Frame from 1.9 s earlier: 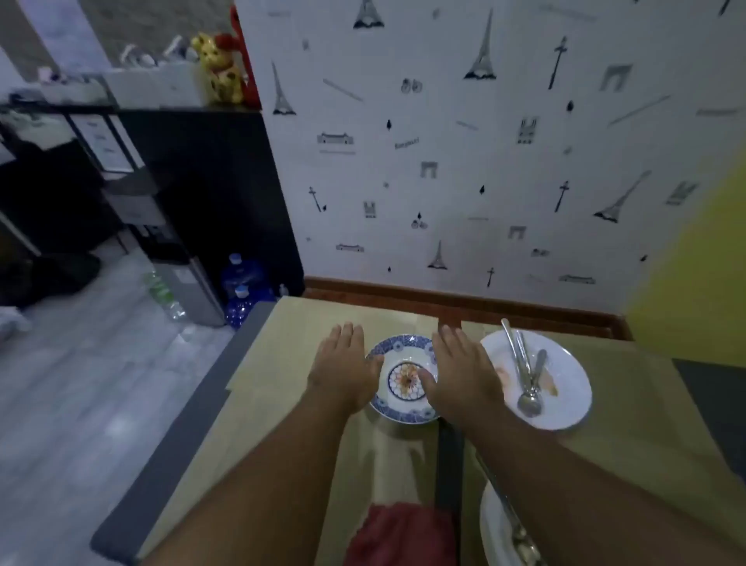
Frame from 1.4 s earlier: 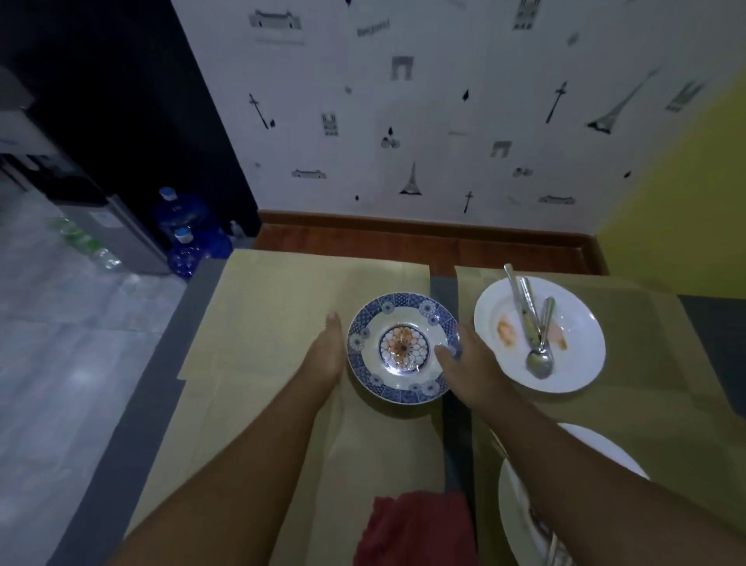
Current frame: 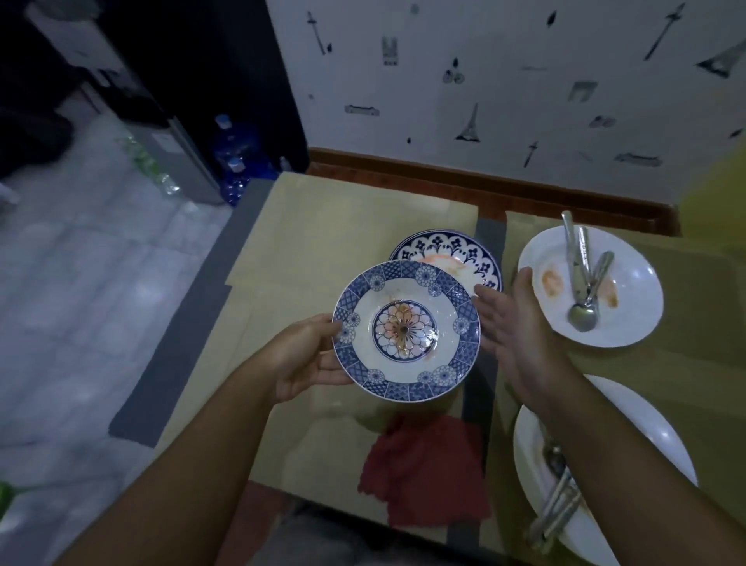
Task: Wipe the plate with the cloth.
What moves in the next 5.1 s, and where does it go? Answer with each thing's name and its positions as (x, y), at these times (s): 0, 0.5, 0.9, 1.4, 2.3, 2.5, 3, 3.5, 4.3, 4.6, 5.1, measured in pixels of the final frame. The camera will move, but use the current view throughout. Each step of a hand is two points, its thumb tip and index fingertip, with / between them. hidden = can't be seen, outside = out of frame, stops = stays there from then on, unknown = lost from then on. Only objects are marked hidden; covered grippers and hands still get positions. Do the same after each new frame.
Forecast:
blue-rimmed plate with flower center: (406, 331) (339, 370) (334, 390) (335, 384) (359, 405) (359, 406) (366, 422) (364, 411) (368, 407) (348, 387) (347, 372)
red cloth: (427, 469) (427, 469) (413, 460) (428, 423) (330, 405) (352, 392) (337, 419) (341, 391) (325, 406) (352, 429) (354, 422)
left hand: (342, 325)/(359, 327) (282, 377)/(296, 365) (280, 400)/(294, 386) (282, 399)/(294, 385) (302, 403)/(318, 395) (300, 403)/(316, 394) (307, 410)/(324, 403) (302, 408)/(318, 400) (308, 404)/(323, 398) (290, 390)/(303, 381) (290, 378)/(303, 369)
right hand: (521, 271)/(473, 286) (408, 434)/(425, 403) (388, 482)/(417, 430) (451, 430)/(435, 404) (351, 442)/(326, 397) (356, 398)/(344, 368) (343, 423)/(332, 369) (356, 392)/(341, 388) (339, 424)/(327, 404) (356, 437)/(347, 433) (374, 447)/(354, 422)

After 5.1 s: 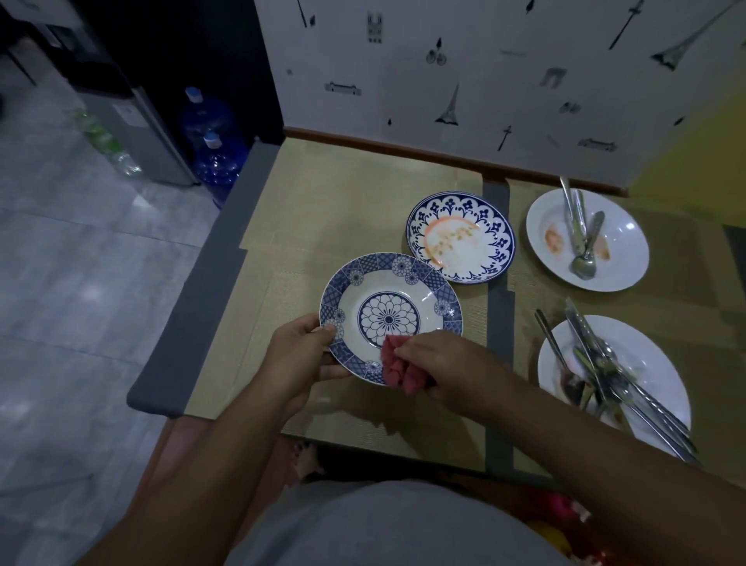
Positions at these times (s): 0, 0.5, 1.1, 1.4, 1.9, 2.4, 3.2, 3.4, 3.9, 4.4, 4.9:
blue-rimmed plate with flower center: (390, 319) (384, 290) (364, 286) (373, 295) (385, 311) (383, 318) (340, 277) (322, 288) (323, 316) (320, 321) (315, 320)
red cloth: (401, 364) (406, 333) (395, 294) (411, 267) (395, 274) (368, 287) (391, 298) (394, 299) (371, 326) (384, 326) (464, 287)
left hand: (334, 327)/(344, 319) (341, 323)/(335, 274) (351, 327)/(361, 311) (361, 311)/(373, 309) (338, 308)/(358, 300) (338, 315)/(357, 304) (321, 305)/(330, 288) (308, 335)/(327, 316) (316, 393)/(326, 359) (310, 392)/(320, 365) (419, 305)/(418, 279)
right hand: (423, 385)/(401, 364) (405, 343)/(405, 338) (397, 328)/(388, 279) (426, 276)/(422, 234) (414, 289)/(403, 256) (382, 302)/(374, 273) (417, 320)/(399, 283) (421, 322)/(403, 285) (395, 343)/(376, 315) (405, 340)/(384, 318) (473, 294)/(462, 288)

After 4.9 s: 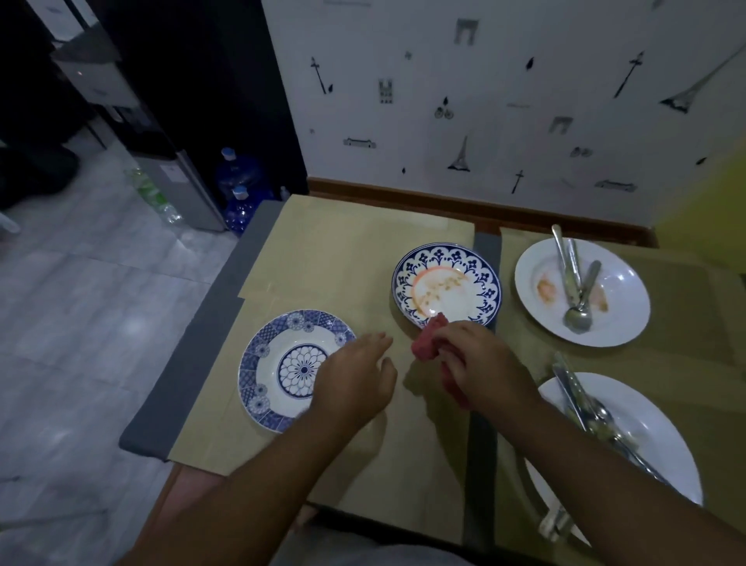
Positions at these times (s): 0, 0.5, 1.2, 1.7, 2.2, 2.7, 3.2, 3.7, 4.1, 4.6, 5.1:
white bowl with navy patterned rim: (446, 287) (445, 287) (451, 313) (472, 344) (442, 367) (434, 363) (439, 371) (447, 370) (434, 360) (364, 295) (324, 253)
red cloth: (434, 342) (449, 297) (443, 322) (434, 335) (401, 367) (421, 371) (435, 378) (413, 336) (393, 380) (369, 318) (333, 258)
left hand: (388, 360)/(390, 333) (410, 285)/(391, 286) (400, 307)/(409, 307) (409, 349)/(424, 341) (382, 342)/(397, 345) (373, 349)/(388, 345) (378, 356)/(392, 352) (382, 351)/(399, 347) (372, 349)/(387, 344) (307, 291)/(321, 290) (282, 259)/(292, 259)
right hand: (443, 349)/(431, 344) (458, 305)/(448, 297) (455, 340)/(441, 302) (452, 365)/(441, 336) (413, 406)/(403, 355) (427, 391)/(418, 384) (439, 397)/(430, 367) (417, 360)/(406, 327) (396, 410)/(385, 370) (378, 334)/(363, 315) (348, 259)/(318, 244)

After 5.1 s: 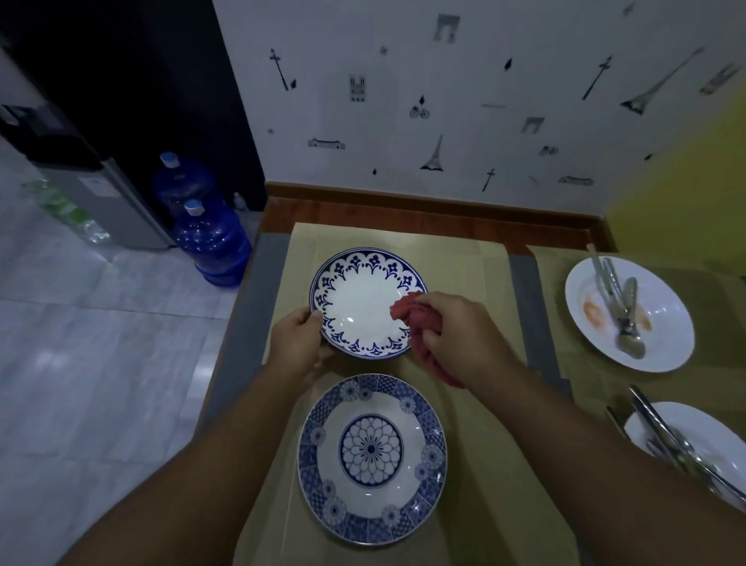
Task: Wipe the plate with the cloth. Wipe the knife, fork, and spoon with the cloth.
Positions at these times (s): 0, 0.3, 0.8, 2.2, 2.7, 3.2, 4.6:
red cloth: (420, 327) (409, 321) (427, 336) outside outside (716, 472) (638, 415)
silver table knife: hidden hidden hidden outside (738, 555) (727, 547) (680, 520)
left hand: (321, 316)/(330, 313) (322, 318)/(329, 317) (278, 289)/(306, 322) outside outside outside/(678, 559) (637, 554)/(640, 527)
right hand: (434, 325)/(403, 313) (420, 318)/(386, 308) (440, 330)/(409, 322) outside outside (732, 490)/(714, 441) (650, 448)/(638, 437)

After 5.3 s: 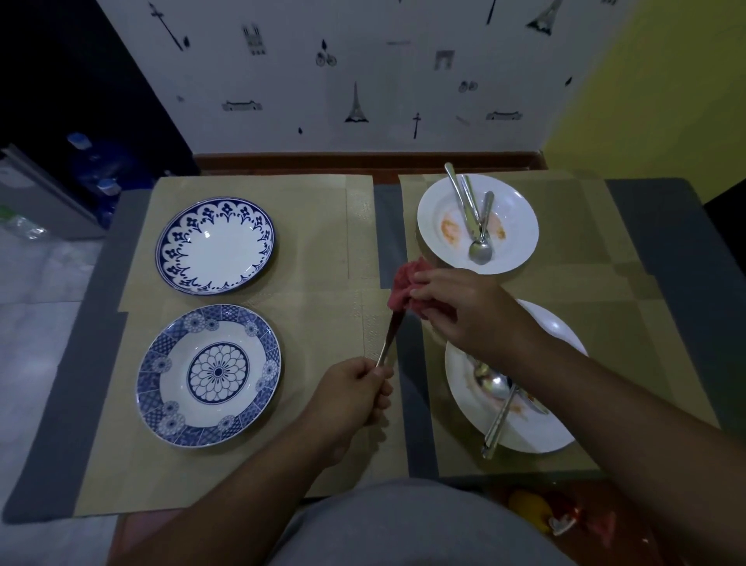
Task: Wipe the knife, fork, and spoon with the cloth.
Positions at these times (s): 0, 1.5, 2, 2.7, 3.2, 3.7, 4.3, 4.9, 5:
red cloth: (408, 288) (404, 283) (391, 303) (365, 334) (363, 340) (355, 346) (489, 339) (554, 365) (554, 366)
silver table knife: (387, 348) (393, 358) (369, 365) (337, 373) (337, 370) (308, 373) (308, 385) stops
left hand: (378, 370)/(391, 378) (389, 382)/(403, 370) (366, 378)/(376, 368) (330, 403)/(330, 407) (323, 452)/(335, 399) (302, 460)/(312, 400) (433, 383)/(431, 352) (509, 420)/(491, 415) (507, 419)/(485, 419)
right hand: (421, 313)/(410, 293) (419, 307)/(407, 281) (406, 327)/(393, 299) (382, 357)/(365, 331) (382, 363)/(364, 337) (372, 368)/(353, 343) (508, 367)/(493, 339) (565, 394)/(554, 364) (566, 395)/(555, 365)

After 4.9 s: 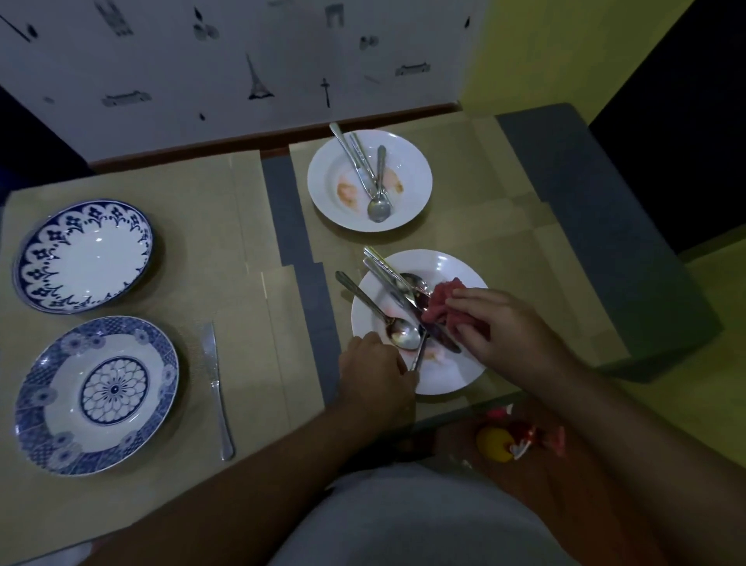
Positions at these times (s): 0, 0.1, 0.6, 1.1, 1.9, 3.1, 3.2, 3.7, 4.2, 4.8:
red cloth: (448, 306) (448, 306) (424, 307) (371, 323) (337, 308) (332, 290) (328, 296) (325, 302) (327, 284) (308, 293)
silver spoon: (420, 352) (420, 353) (391, 356) (352, 360) (336, 355) (321, 339) (326, 351) (326, 358) (304, 337) (289, 349)
left hand: (418, 368)/(403, 367) (416, 367)/(399, 372) (370, 381)/(370, 393) (344, 387)/(352, 376) (328, 375)/(337, 363) (312, 357)/(329, 354) (320, 358)/(332, 353) (319, 365)/(329, 356) (302, 367)/(307, 360) (288, 376)/(296, 356)
right hand: (461, 330)/(448, 304) (462, 332)/(448, 305) (437, 329)/(423, 304) (382, 355)/(367, 314) (353, 325)/(341, 318) (347, 309)/(330, 281) (345, 310)/(329, 292) (348, 311)/(326, 303) (341, 286)/(321, 284) (323, 304)/(305, 294)

